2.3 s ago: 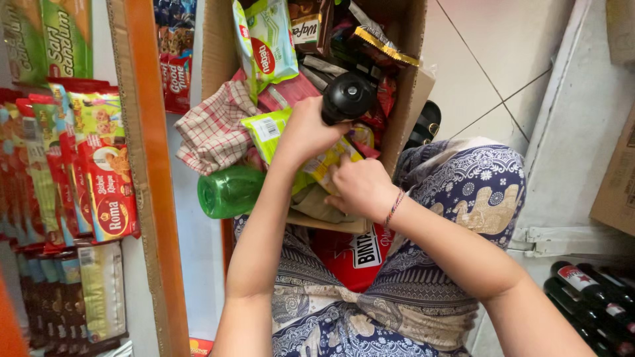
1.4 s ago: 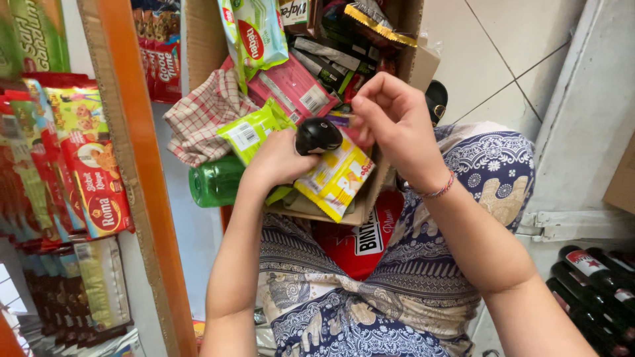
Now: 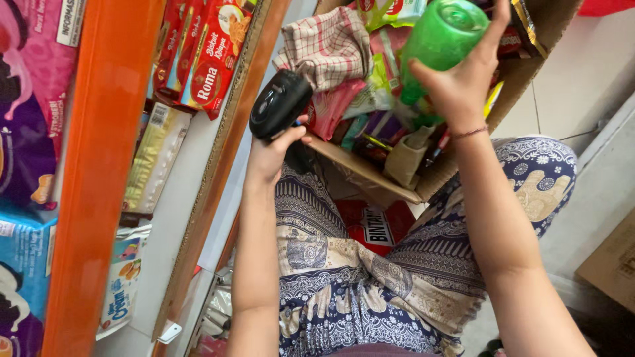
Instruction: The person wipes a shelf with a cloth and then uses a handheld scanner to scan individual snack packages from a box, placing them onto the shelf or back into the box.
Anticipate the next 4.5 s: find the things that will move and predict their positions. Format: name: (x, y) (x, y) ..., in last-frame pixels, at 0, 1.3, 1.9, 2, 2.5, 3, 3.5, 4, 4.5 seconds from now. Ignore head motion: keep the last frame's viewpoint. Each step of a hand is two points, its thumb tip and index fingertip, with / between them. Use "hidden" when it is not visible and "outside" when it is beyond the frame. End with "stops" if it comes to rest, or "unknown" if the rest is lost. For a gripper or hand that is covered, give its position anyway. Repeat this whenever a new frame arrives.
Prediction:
black handheld barcode scanner: (280, 105) (331, 147) (325, 145) (322, 154) (320, 157) (324, 148) (392, 82) (420, 85) (403, 101)
green plastic spray bottle: (443, 45) (474, 51) stops
pink Nabati wafer packet: (332, 107) (332, 107) (304, 106) (298, 114) (323, 98) stops
pink Nabati wafer packet: hidden (342, 76) (313, 103) (308, 107) (307, 107) (377, 53) (426, 67) (378, 76) (354, 87)
lime green Nabati wafer packet: (385, 77) (385, 77) (385, 77) (385, 77) (385, 77) (385, 77) (385, 77) (385, 77) (442, 73)
left hand: (302, 130)/(297, 105) (338, 174)/(331, 142) (337, 171)/(333, 159) (332, 181)/(328, 158) (329, 186)/(325, 151) (337, 173)/(333, 158) (403, 119)/(391, 92) (438, 117)/(400, 84) (411, 149)/(389, 109)
right hand: (419, 67)/(490, 1) (366, 118)/(353, 75) (337, 123)/(336, 103) (338, 131)/(328, 118) (340, 127)/(333, 117) (415, 62)/(419, 57) (444, 98)/(453, 91) (447, 99)/(452, 93) (440, 115)/(455, 98)

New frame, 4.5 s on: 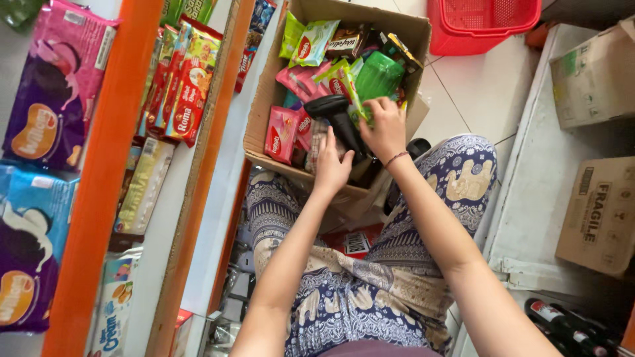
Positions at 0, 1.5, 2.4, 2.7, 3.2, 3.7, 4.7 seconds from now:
open cardboard box of snacks: (335, 97) (342, 84) (347, 50) (348, 54) (351, 66) (347, 73) (343, 82)
left hand: (352, 152)/(327, 125) (323, 170)/(303, 151) (412, 85)/(395, 49) (406, 82)/(416, 47) (420, 75)/(410, 59) (420, 83)/(416, 70) (420, 85)/(419, 75)
right hand: (361, 119)/(368, 105) (387, 139)/(409, 110) (430, 37)/(437, 5) (436, 43)/(426, 17) (462, 59)/(460, 30) (489, 72)/(489, 52) (513, 51)/(515, 34)

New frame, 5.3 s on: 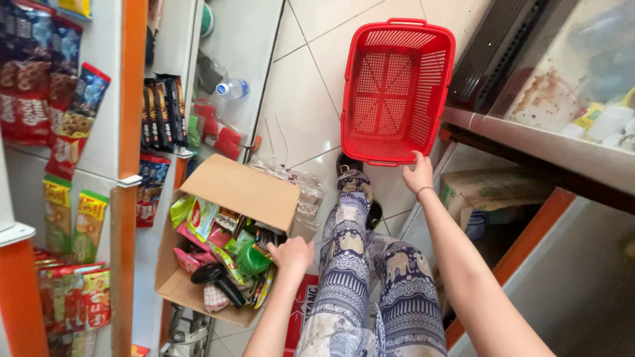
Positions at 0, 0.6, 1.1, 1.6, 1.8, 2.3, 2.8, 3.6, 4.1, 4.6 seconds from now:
red plastic shopping basket: (395, 94) (400, 97) (392, 85) (360, 165) (332, 200) (278, 307) outside outside (318, 347) outside
red Bintang crate: (303, 312) (303, 312) (303, 312) (303, 312) (303, 312) (303, 312) (303, 312) (322, 315) (325, 281) (333, 294)
left hand: (311, 245)/(300, 251) (356, 146)/(338, 134) (335, 165)/(324, 152) (329, 313)/(322, 297) outside/(321, 350) outside outside outside outside outside
right hand: (403, 165)/(412, 149) (409, 131)/(436, 118) (434, 133)/(442, 123) (443, 212)/(452, 197) (410, 241)/(418, 228) outside/(274, 352) outside outside outside/(263, 352) outside

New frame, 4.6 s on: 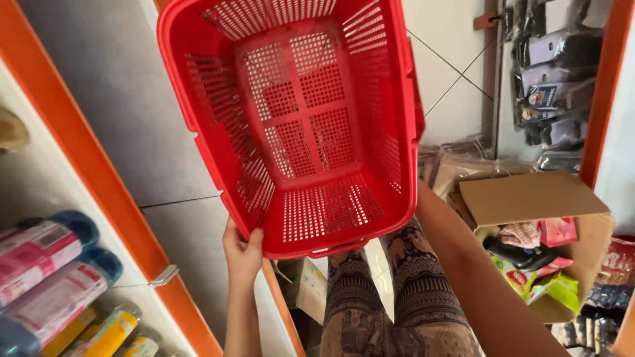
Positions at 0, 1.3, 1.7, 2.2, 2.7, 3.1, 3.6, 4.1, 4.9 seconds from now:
red plastic shopping basket: (296, 114) (258, 209) (293, 243) (295, 247) (282, 234) (265, 205) (232, 197) (284, 353) outside
red Bintang crate: (332, 119) (331, 164) (353, 200) (345, 169) (347, 172) (371, 141) (373, 142) (412, 289) outside
left hand: (257, 228)/(251, 208) (203, 298)/(196, 270) (218, 304)/(220, 286) (211, 308)/(214, 285) (188, 322)/(190, 290) (198, 318)/(200, 290) (185, 327)/(184, 307) outside outside
right hand: (393, 129)/(394, 125) (381, 174)/(367, 162) (383, 195)/(370, 182) (379, 194)/(364, 182) (378, 192)/(371, 178) (367, 173)/(363, 159) (365, 177)/(359, 162) (397, 355)/(399, 338) outside

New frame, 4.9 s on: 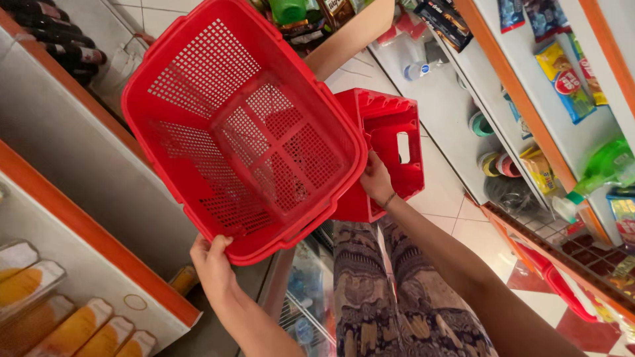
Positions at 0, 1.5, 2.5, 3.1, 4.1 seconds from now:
open cardboard box of snacks: (322, 25) (322, 25) (322, 25) (322, 25) outside
red plastic shopping basket: (248, 134) (335, 139) (378, 119) (388, 139) (388, 139)
red Bintang crate: (372, 154) (354, 136) (369, 137) stops
left hand: (227, 239)/(223, 226) (329, 217)/(318, 206) (302, 139)/(295, 134) (240, 79)/(238, 73) outside
right hand: (356, 168)/(358, 154) (397, 102)/(394, 97) (436, 112)/(449, 84) (332, 50)/(346, 16) (336, 3)/(361, 12)

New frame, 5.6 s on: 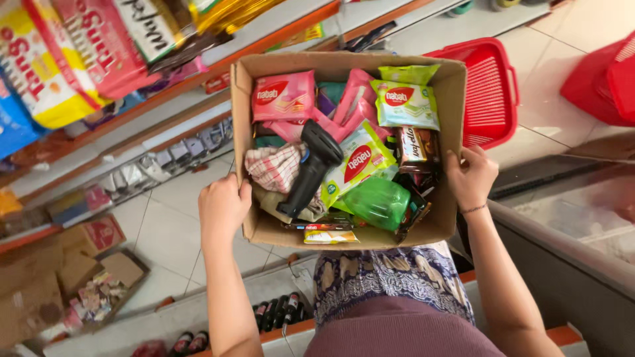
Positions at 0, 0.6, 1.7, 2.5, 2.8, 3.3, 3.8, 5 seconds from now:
black handheld barcode scanner: (313, 167) (456, 89) (474, 71) (523, 56) (547, 44) (617, 16) outside hidden
green plastic spray bottle: (375, 202) (448, 159) (458, 139) (506, 126) (523, 117) (579, 98) (602, 82) hidden
red and white plaid cloth: (274, 167) (465, 54) (480, 39) (528, 25) (551, 12) outside outside outside
open cardboard box of snacks: (347, 154) (463, 108) (471, 107) (511, 89) (533, 82) (599, 66) (627, 56) outside
yellow snack packet: (330, 236) (394, 140) (407, 121) (449, 109) (467, 97) (519, 78) (543, 58) hidden
pink Nabati wafer packet: (284, 96) (565, 16) (587, 4) outside outside outside outside hidden
pink Nabati wafer packet: (288, 129) (476, 52) (495, 36) (546, 20) (572, 6) outside outside hidden
lime green Nabati wafer packet: (355, 163) (471, 120) (487, 103) (538, 89) (559, 79) (626, 55) outside hidden
red plastic shopping basket: (605, 79) (605, 79) (605, 79) (605, 79) (605, 79) (605, 79) (605, 79) outside
left hand: (246, 182)/(236, 188) (413, 45)/(404, 43) (398, 70)/(396, 39) (439, 62)/(437, 31) (465, 47)/(467, 14) (529, 16)/outside outside outside
right hand: (451, 153)/(455, 152) (521, 186)/(518, 193) (504, 184)/(526, 182) (557, 171)/(581, 167) (567, 164)/(594, 162) (634, 141)/outside outside outside

